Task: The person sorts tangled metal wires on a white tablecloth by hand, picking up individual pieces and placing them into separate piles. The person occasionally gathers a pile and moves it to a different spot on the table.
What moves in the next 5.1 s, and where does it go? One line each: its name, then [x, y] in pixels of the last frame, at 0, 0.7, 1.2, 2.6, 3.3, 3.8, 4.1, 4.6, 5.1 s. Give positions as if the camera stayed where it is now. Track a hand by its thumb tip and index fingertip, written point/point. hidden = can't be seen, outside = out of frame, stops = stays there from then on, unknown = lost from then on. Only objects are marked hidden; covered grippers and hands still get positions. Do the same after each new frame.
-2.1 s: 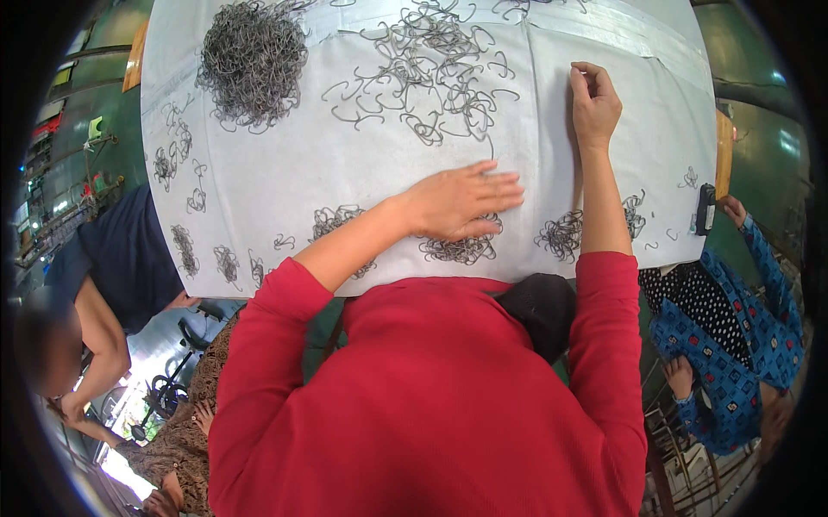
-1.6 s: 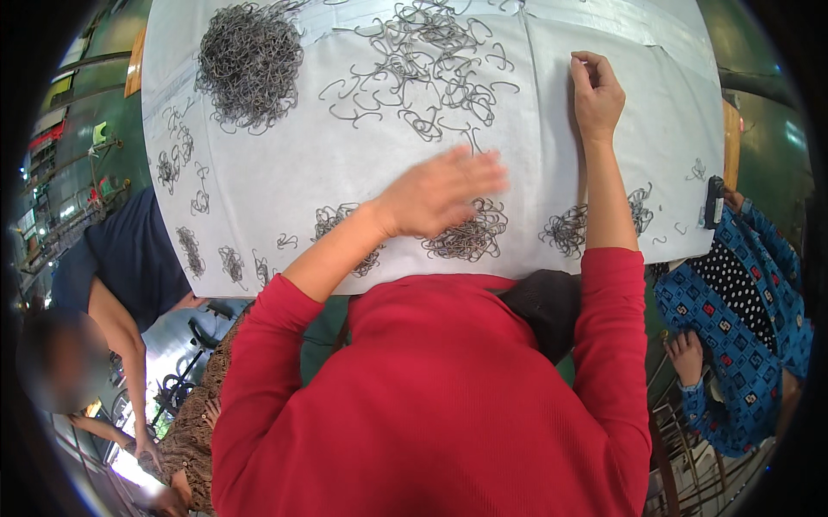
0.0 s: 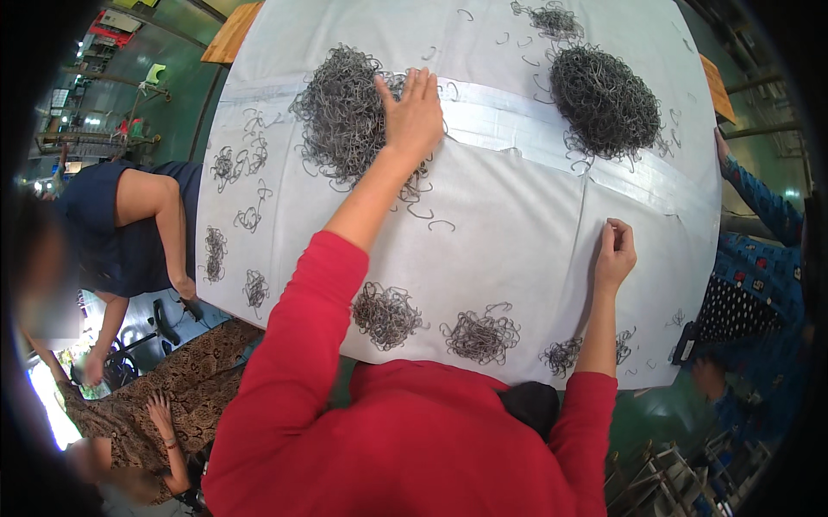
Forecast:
dark tangled clump of wire hooks: [604, 101] [596, 102] [595, 102] [570, 114] [622, 159] [647, 185] [647, 168] [634, 179] [659, 187]
loose batch of gray wire hooks: [401, 136] [391, 94] hidden hidden hidden hidden hidden hidden hidden
left hand: [444, 108]/[438, 77] [410, 126]/[413, 101] [434, 102]/[436, 80] [487, 129]/[492, 110] [485, 126]/[491, 108] [481, 127]/[490, 110] [482, 130]/[490, 110] [482, 81]/[480, 78] [517, 144]/[515, 142]
right hand: [610, 226]/[609, 224] [602, 103]/[623, 65] [584, 103]/[603, 60] [601, 132]/[596, 80] [646, 179]/[655, 131] [666, 213]/[684, 173] [666, 193]/[684, 151] [653, 205]/[665, 164] [677, 209]/[694, 172]

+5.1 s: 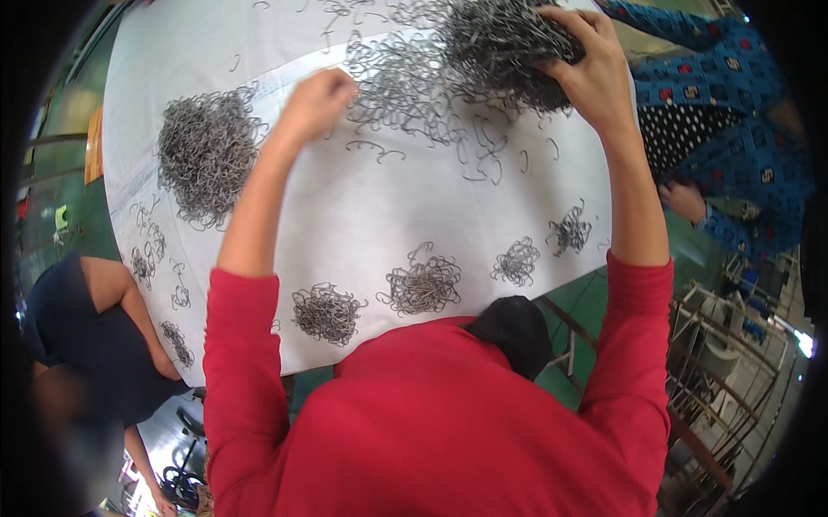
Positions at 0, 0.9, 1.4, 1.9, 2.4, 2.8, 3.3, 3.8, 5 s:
dark tangled clump of wire hooks: [512, 47] [469, 60] [393, 62] outside outside outside stops
small cluster of wire hooks: hidden hidden hidden hidden hidden [478, 144] [484, 153] [502, 151] [569, 231]
left hand: [351, 91]/[351, 90] [353, 135]/[357, 117] [344, 136]/[323, 110] [347, 137]/[330, 111] [351, 139]/[335, 112] [345, 141]/[335, 114] [347, 138]/[339, 114] [348, 134]/[341, 113] [349, 126]/[344, 109]
right hand: [547, 58]/[543, 10] [511, 60]/[505, 10] [431, 52]/outside outside outside [465, 22]/[466, 4] [482, 133]/[486, 134] [492, 126]/[496, 129] [573, 227]/[573, 221]

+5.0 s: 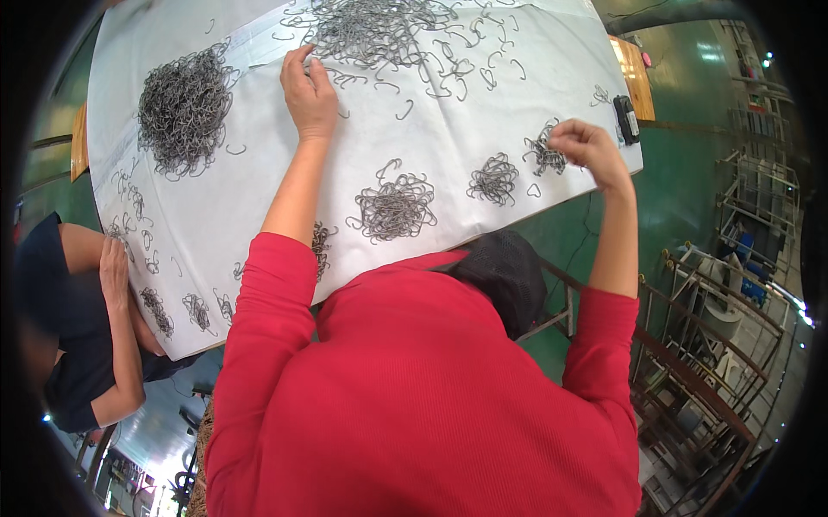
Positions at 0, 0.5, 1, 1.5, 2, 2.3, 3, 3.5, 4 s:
left hand: [316, 61]/[312, 47] [304, 67]/[301, 53] [298, 79]/[297, 63] [297, 82]/[299, 62] [411, 84]/[433, 88] [437, 119]/[453, 126] [295, 152]/[318, 146] [309, 143]/[334, 140] [366, 128]/[393, 132]
right hand: [550, 142]/[549, 137] [503, 191]/[499, 184] [484, 135]/[485, 107] [499, 25]/[501, 26] [477, 64]/[480, 65] [462, 78]/[467, 77] [402, 88]/[401, 84] [419, 120]/[416, 113] [447, 88]/[443, 78]

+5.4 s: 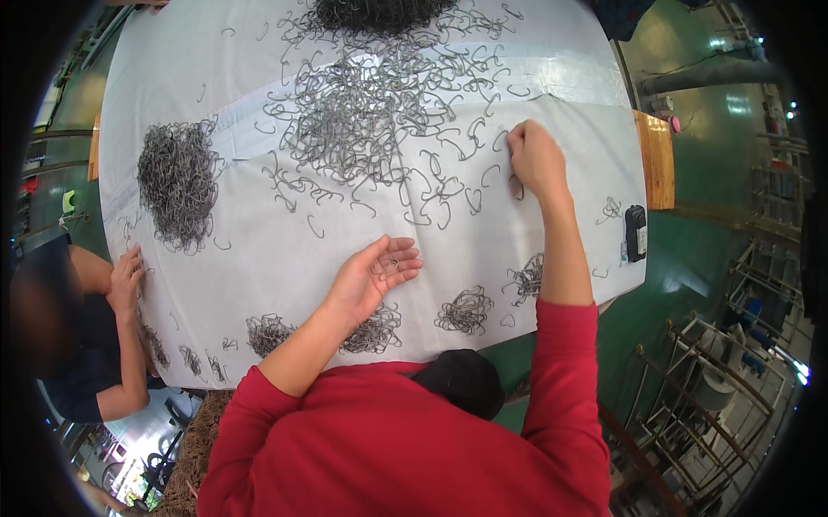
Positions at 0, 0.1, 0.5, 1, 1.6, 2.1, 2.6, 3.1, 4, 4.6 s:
small handful of wire hooks: [389, 266] [393, 265] [391, 257] [395, 258] [400, 255] [398, 255] [373, 265] [316, 278] [283, 275] hidden
left hand: [383, 237]/[410, 244] [387, 232]/[416, 239] [389, 226]/[417, 234] [392, 226]/[419, 237] [393, 226]/[422, 236] [396, 225]/[425, 235] [371, 234]/[399, 241] [306, 252]/[332, 249] [269, 250]/[295, 244] unknown
right hand: [509, 140]/[512, 141] [479, 169]/[481, 169] [495, 116]/[483, 94] [523, 123]/[509, 109] [497, 117]/[473, 103] [513, 157]/[488, 144] [491, 193]/[470, 180] [397, 213]/[393, 196] [414, 172]/[415, 168] [368, 185]/[363, 182]

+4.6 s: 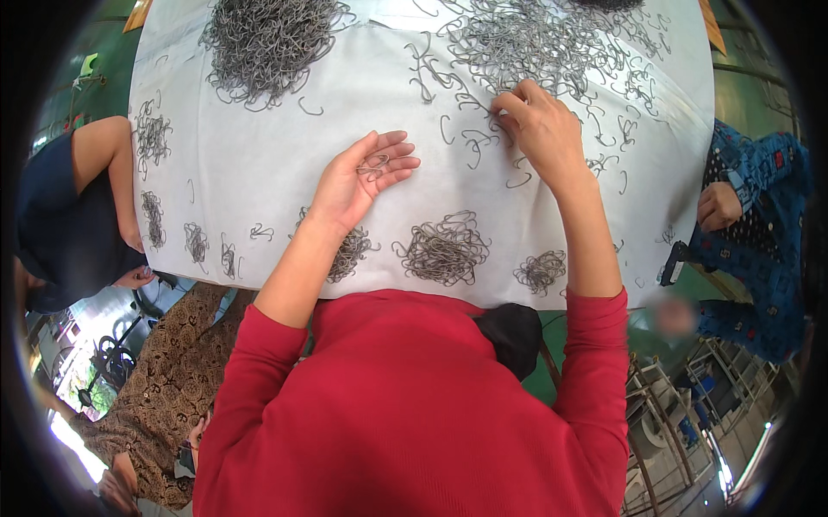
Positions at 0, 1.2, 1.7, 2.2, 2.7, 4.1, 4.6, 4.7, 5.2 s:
small handful of wire hooks: hidden [377, 168] [356, 179] [320, 183] [288, 188] [291, 184] [286, 176] [286, 176] [295, 184]
curved wire hook: hidden hidden hidden hidden [425, 107] [397, 92] [524, 170] [556, 217] hidden
right hand: [509, 114]/[505, 109] [449, 151]/[456, 113] [437, 123]/[436, 89] [448, 98]/[444, 88] [428, 97]/[439, 97] [387, 73]/[396, 78] [527, 160]/[528, 165] [555, 214]/[557, 214] [450, 156]/[457, 155]

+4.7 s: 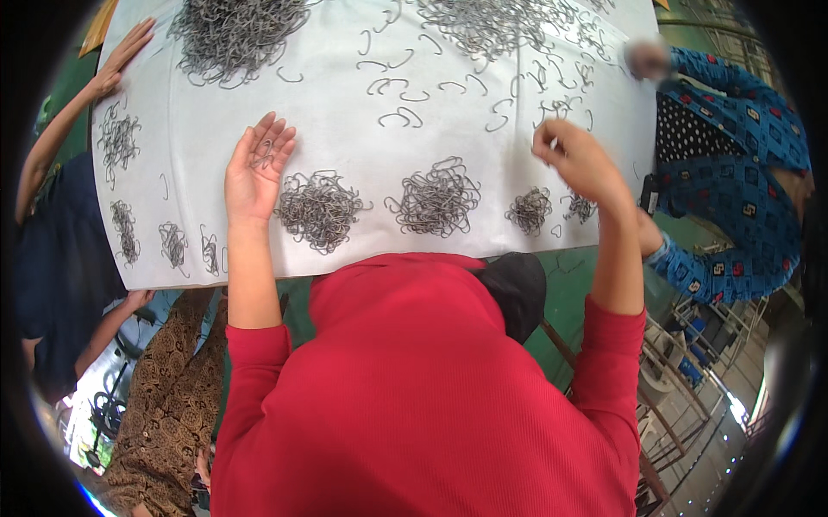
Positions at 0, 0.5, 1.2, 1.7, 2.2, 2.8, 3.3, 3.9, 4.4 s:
small handful of wire hooks: [264, 154] [274, 160] [339, 147] [289, 165] [283, 156] [284, 159] [284, 157] stops
left hand: [249, 130]/[271, 118] [260, 136]/[283, 126] [327, 112]/[361, 110] [274, 138]/[300, 126] [265, 132]/[291, 121] [267, 133]/[296, 126] [266, 133]/[296, 125] [269, 130]/[299, 120] [269, 128]/[298, 117]
right hand: [536, 152]/[538, 152] [431, 108]/[437, 108] [395, 89]/[394, 83] [436, 116]/[437, 113] [386, 98]/[395, 56] [378, 61]/[393, 17] [398, 37]/[400, 33] [408, 16]/[411, 13] [449, 133]/[450, 130]

